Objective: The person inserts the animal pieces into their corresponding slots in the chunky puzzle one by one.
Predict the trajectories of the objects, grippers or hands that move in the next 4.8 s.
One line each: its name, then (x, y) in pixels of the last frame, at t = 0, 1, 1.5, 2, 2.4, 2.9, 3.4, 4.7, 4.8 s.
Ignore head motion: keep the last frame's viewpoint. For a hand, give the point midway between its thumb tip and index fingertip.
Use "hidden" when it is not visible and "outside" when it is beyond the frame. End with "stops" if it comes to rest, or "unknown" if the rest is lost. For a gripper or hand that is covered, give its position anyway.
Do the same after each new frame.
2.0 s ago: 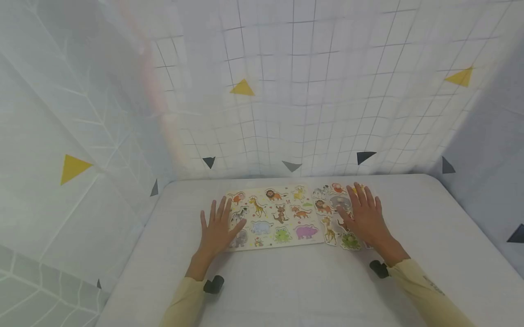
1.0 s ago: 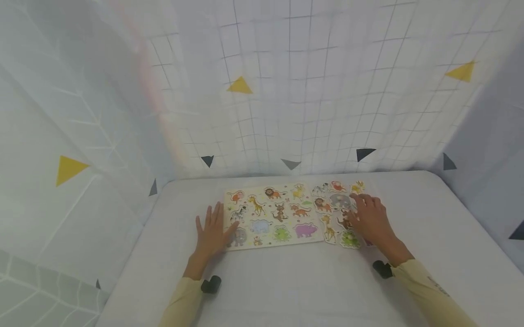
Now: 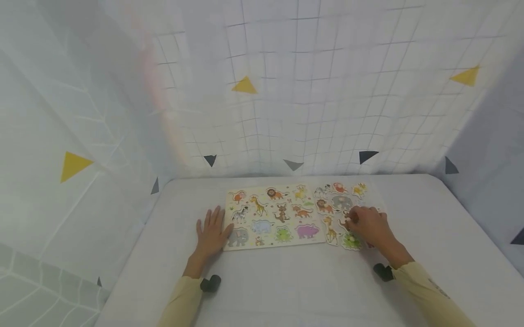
brown kangaroo puzzle piece: (346, 223) (341, 216) (317, 214) (293, 216) (282, 214) stops
right hand: (354, 221) (347, 215) (324, 210) (301, 213) (290, 212) (289, 212) (288, 211) (315, 203) (319, 202)

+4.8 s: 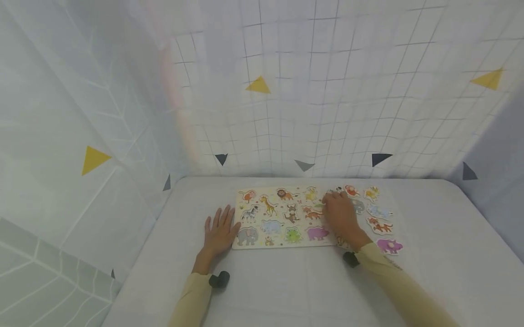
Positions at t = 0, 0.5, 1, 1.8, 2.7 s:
right hand: (329, 204) (341, 207) (342, 208) (342, 206) (339, 198)

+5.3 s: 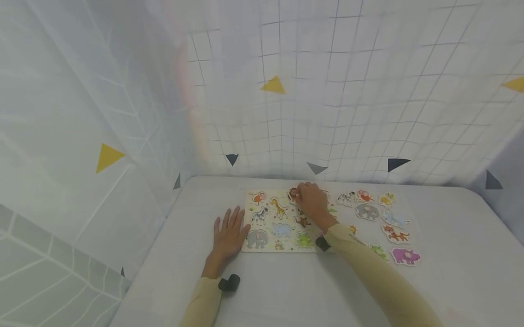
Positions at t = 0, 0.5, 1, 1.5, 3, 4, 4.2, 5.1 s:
right hand: (304, 195) (303, 197) (301, 196) (301, 195) (307, 195) (342, 193) (348, 193) (354, 196)

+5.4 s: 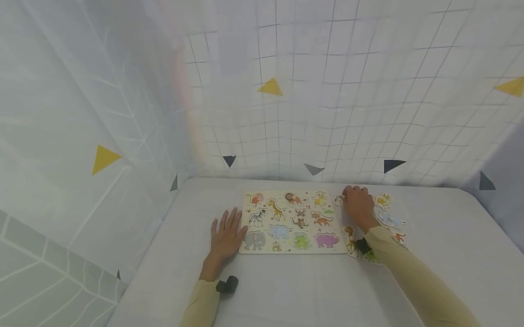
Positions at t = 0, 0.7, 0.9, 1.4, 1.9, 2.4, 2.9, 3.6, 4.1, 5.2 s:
striped zebra puzzle piece: (342, 201) (338, 196) (334, 195) (319, 196) (299, 196) (284, 202) (268, 209) (257, 218) stops
right hand: (351, 196) (349, 192) (345, 191) (330, 192) (310, 192) (294, 198) (279, 205) (267, 211) (264, 213) (263, 214)

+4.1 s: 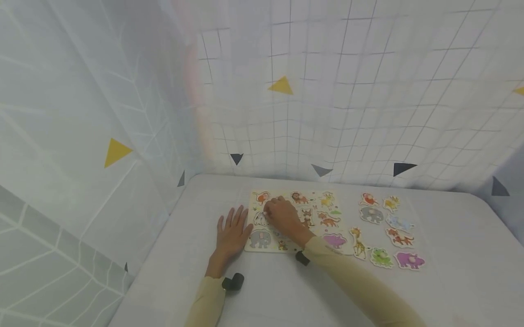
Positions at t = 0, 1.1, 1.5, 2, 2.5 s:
right hand: (270, 212) (269, 213) (274, 210) (295, 207) (316, 200)

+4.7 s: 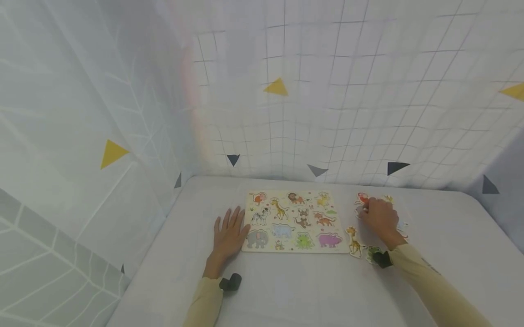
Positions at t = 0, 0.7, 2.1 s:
gray elephant puzzle piece: (363, 213) (358, 212) (315, 212)
right hand: (372, 211) (368, 209) (323, 208)

